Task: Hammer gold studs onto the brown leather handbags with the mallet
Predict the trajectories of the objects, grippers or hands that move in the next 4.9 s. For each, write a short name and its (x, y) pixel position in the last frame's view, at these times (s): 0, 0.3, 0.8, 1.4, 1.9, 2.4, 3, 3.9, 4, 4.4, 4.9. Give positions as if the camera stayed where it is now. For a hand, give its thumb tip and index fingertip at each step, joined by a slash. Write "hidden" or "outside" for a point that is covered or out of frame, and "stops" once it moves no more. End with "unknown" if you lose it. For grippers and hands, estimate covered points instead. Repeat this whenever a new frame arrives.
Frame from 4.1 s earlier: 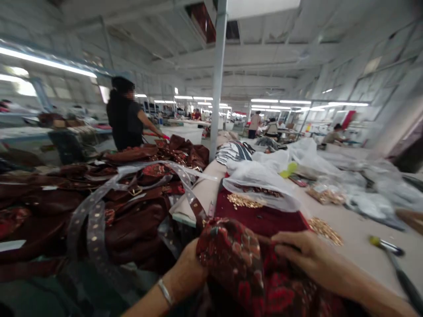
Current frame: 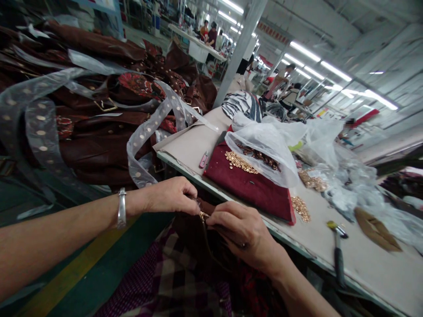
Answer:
brown leather handbag: (215, 260) (225, 230) (241, 209) (243, 203) (236, 215) (234, 214) (234, 211) (242, 215) (243, 216) (253, 228) (258, 267)
yellow-tipped mallet: (338, 251) (338, 251) (338, 251) (338, 242) (331, 237) (332, 233) (332, 228) (330, 236) stops
brown leather zipper pull: (228, 235) (267, 228) (269, 199) hidden hidden hidden hidden hidden hidden hidden hidden
left hand: (198, 211)/(187, 213) (204, 188)/(187, 190) (248, 203)/(259, 192) (242, 198)/(257, 192) (239, 199)/(257, 196) stops
right hand: (215, 225)/(207, 226) (250, 223)/(247, 225) (262, 192)/(256, 191) (325, 243)/(333, 240) (338, 254)/(336, 245) unknown

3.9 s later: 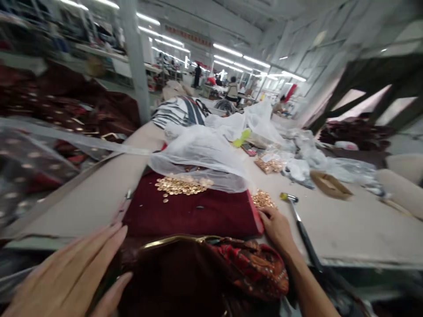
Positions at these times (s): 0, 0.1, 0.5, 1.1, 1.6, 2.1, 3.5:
brown leather handbag: (182, 284) (183, 285) outside outside outside outside hidden
right hand: (257, 212)/(252, 214) (257, 213)/(255, 215) (232, 232)/(236, 237) outside outside outside (165, 242)/(167, 242)

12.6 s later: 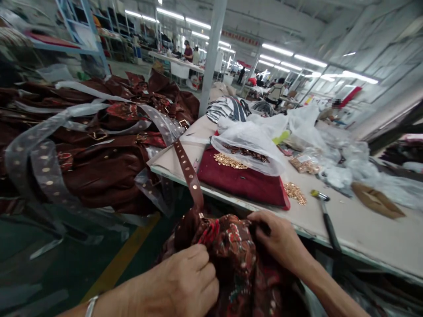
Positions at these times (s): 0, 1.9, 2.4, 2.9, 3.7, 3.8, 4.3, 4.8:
brown leather handbag: (231, 264) hidden hidden (221, 228) (226, 266) (225, 266) (227, 268) (225, 258)
brown leather zipper pull: hidden hidden (239, 154) (245, 179) (202, 218) (201, 220) (200, 218) (210, 214)
right hand: (259, 229)/(247, 223) (228, 152)/(229, 152) (237, 157)/(239, 162) (253, 175)/(251, 178) (202, 227)/(204, 224) (205, 224)/(203, 228) (208, 226)/(200, 222) (210, 223)/(208, 214)

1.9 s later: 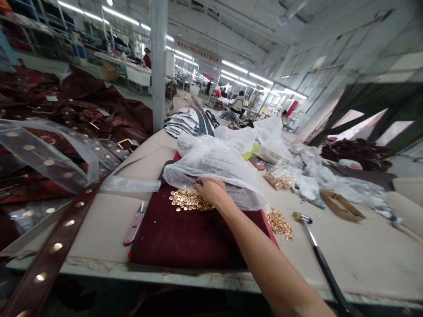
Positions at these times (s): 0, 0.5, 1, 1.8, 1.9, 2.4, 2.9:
brown leather zipper pull: hidden (210, 189) (219, 264) outside outside outside outside
right hand: (195, 185)/(197, 183) (207, 194)/(210, 201) (234, 257)/(231, 258) outside outside outside outside

